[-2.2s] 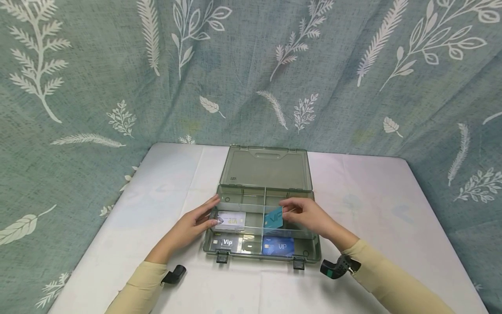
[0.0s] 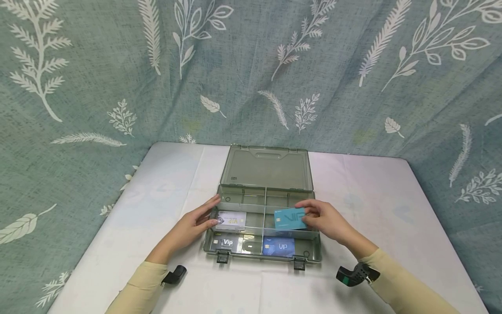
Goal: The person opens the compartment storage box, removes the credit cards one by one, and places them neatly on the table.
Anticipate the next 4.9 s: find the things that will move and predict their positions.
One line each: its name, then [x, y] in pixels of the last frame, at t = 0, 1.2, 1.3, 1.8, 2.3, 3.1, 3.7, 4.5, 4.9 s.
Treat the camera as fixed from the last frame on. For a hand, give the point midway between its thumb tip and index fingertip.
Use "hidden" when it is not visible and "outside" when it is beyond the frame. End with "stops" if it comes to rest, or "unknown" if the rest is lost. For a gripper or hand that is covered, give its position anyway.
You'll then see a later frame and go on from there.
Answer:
teal VIP card: [290, 219] [318, 216] [320, 216] [332, 214] [342, 211] stops
right hand: [289, 212] [317, 209] [319, 208] [331, 206] [341, 205] [340, 208] stops

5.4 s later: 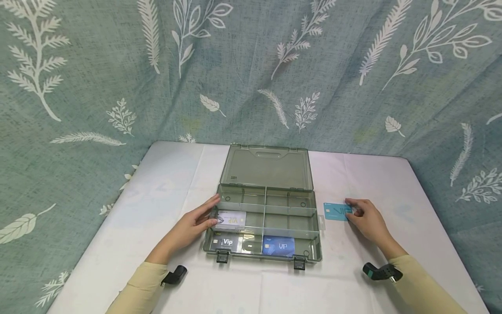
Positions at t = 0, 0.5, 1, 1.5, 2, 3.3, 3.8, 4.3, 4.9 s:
right hand: [337, 207] [340, 207] [339, 208] [330, 209] [318, 212] [298, 230] [293, 238] [291, 239] [284, 241]

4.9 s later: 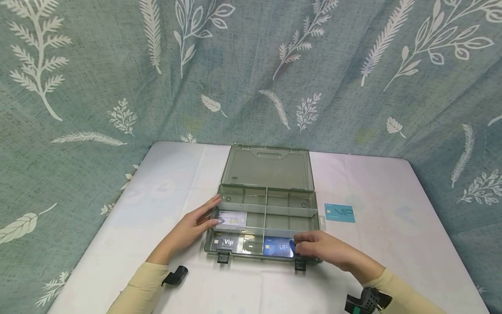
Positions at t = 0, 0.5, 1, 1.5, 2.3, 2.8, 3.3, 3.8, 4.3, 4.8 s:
dark blue VIP card: [279, 247] [280, 246] [278, 244] [275, 242] [273, 242] [274, 244] [274, 244] [278, 244] [283, 243] [292, 240]
right hand: [285, 241] [286, 240] [285, 236] [279, 232] [270, 231] [265, 235] [265, 236] [271, 237] [279, 236] [290, 231]

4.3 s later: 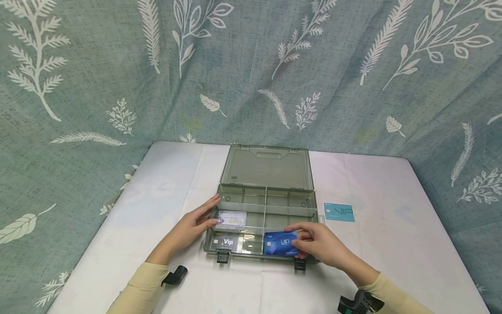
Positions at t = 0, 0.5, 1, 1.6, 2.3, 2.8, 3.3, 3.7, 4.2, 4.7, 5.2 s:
dark blue VIP card: [282, 242] [291, 240] [306, 234] [330, 229] [354, 219] [367, 214] stops
right hand: [278, 235] [289, 230] [304, 224] [327, 219] [352, 211] [365, 207] stops

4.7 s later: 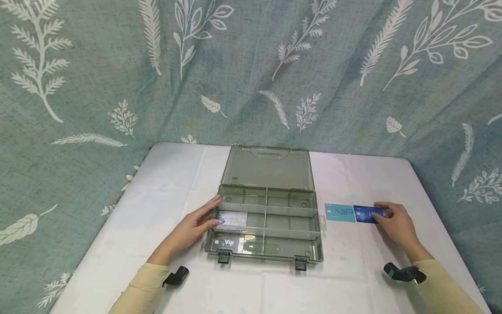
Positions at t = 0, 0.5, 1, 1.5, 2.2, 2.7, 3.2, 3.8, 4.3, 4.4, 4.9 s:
right hand: [365, 210] [367, 210] [359, 210] [349, 212] [333, 217] [320, 219] [307, 219] [291, 218] [275, 216] [272, 215] [260, 209]

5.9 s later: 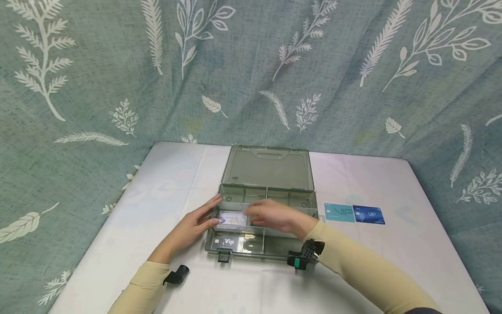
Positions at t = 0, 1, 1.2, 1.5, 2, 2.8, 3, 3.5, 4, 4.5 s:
pale lavender VIP card: [231, 220] [231, 219] [230, 218] [229, 217] [227, 212] [226, 213] [226, 213] [226, 216] [231, 215] [241, 215]
right hand: [237, 209] [228, 212] [228, 212] [230, 207] [225, 202] [219, 206] [219, 207] [220, 208] [229, 207] [240, 208]

